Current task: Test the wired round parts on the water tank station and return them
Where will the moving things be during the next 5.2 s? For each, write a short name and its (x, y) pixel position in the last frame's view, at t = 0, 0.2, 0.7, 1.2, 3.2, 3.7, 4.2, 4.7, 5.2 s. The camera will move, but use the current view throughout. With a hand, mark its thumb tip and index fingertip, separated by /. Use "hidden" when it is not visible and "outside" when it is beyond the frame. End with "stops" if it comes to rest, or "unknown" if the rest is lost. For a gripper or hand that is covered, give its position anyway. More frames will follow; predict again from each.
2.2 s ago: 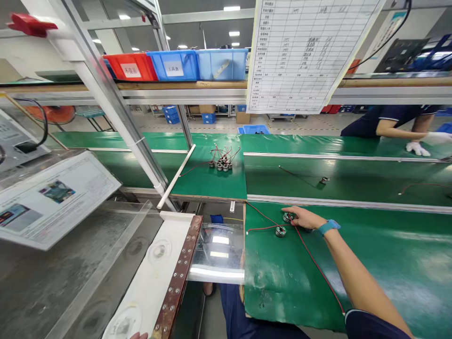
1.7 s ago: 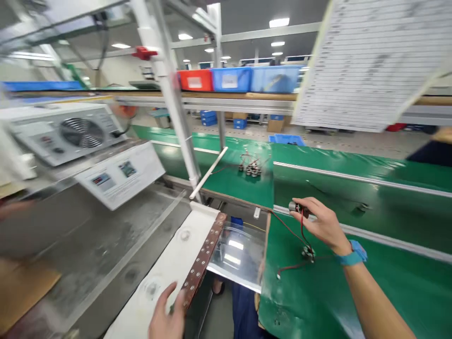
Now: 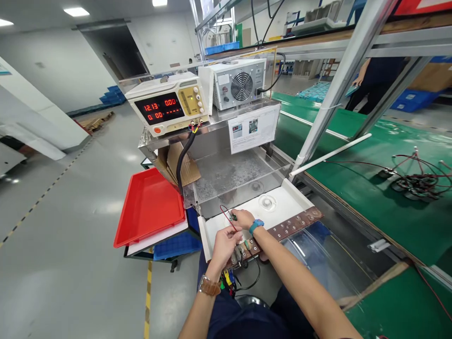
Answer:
round part with red-black wire: hidden hidden hidden hidden outside (250, 228) (228, 220) stops
right hand: (232, 222)/(232, 216) (233, 221)/(232, 215) (232, 222)/(232, 215) (232, 222)/(231, 215) outside (242, 235)/(246, 225) (226, 223)/(235, 215) (230, 224)/(235, 215) (230, 222)/(233, 215)

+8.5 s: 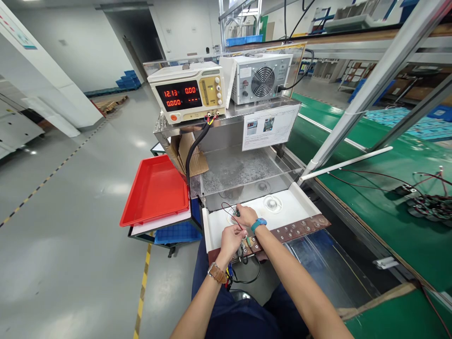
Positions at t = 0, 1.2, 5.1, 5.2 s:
right hand: (233, 217)/(237, 210) (233, 217)/(235, 212) (238, 220)/(228, 215) (238, 219)/(229, 212)

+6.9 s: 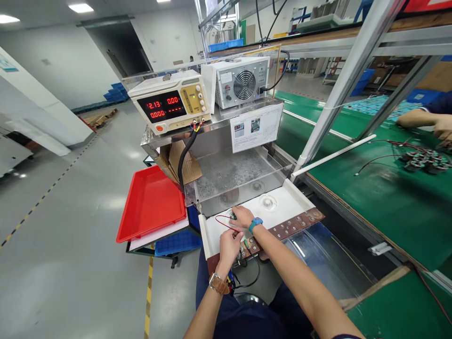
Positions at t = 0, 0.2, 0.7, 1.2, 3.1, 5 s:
round part with red-black wire: (234, 217) (234, 217) (234, 216) (233, 217) (436, 228) hidden
left hand: (242, 233)/(244, 233) (242, 234)/(244, 234) (242, 234)/(244, 234) (242, 235)/(244, 236) (252, 227)/(247, 219) (245, 265)/(250, 276)
right hand: (231, 221)/(233, 214) (231, 221)/(233, 214) (231, 221)/(233, 214) (230, 221)/(232, 215) (406, 227)/(446, 208) (235, 220)/(229, 218)

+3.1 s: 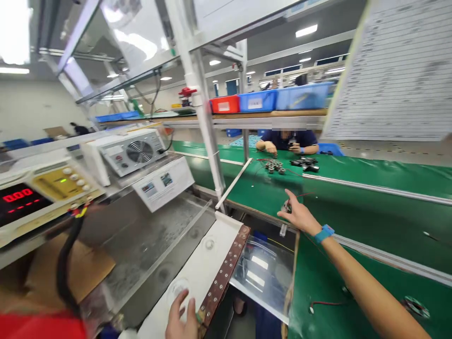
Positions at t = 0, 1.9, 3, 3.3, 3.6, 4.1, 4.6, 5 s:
round part with red-black wire: hidden (167, 303) (175, 299) stops
left hand: (193, 295)/(188, 288) outside (189, 309)/(191, 304) (189, 310)/(191, 305) (190, 311)/(194, 305) (191, 312)/(194, 307) stops
right hand: (280, 213)/(284, 193) (180, 300)/(172, 303) (178, 301)/(175, 295) stops

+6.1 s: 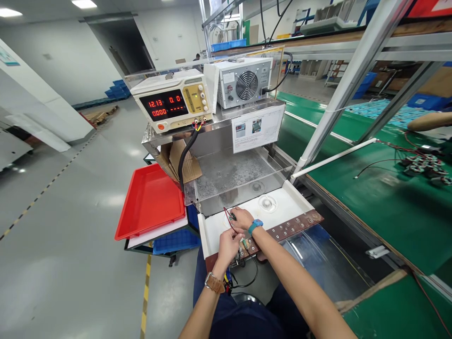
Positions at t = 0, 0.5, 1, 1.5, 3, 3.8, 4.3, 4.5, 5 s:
round part with red-black wire: (233, 217) (233, 217) (233, 217) (232, 217) (232, 217) (235, 206) (402, 194) (423, 193) (423, 193)
right hand: (232, 220)/(231, 214) (232, 220)/(231, 214) (232, 220)/(231, 214) (232, 220)/(231, 215) (232, 221)/(230, 215) (234, 208)/(237, 204) (412, 195)/(422, 190) outside outside

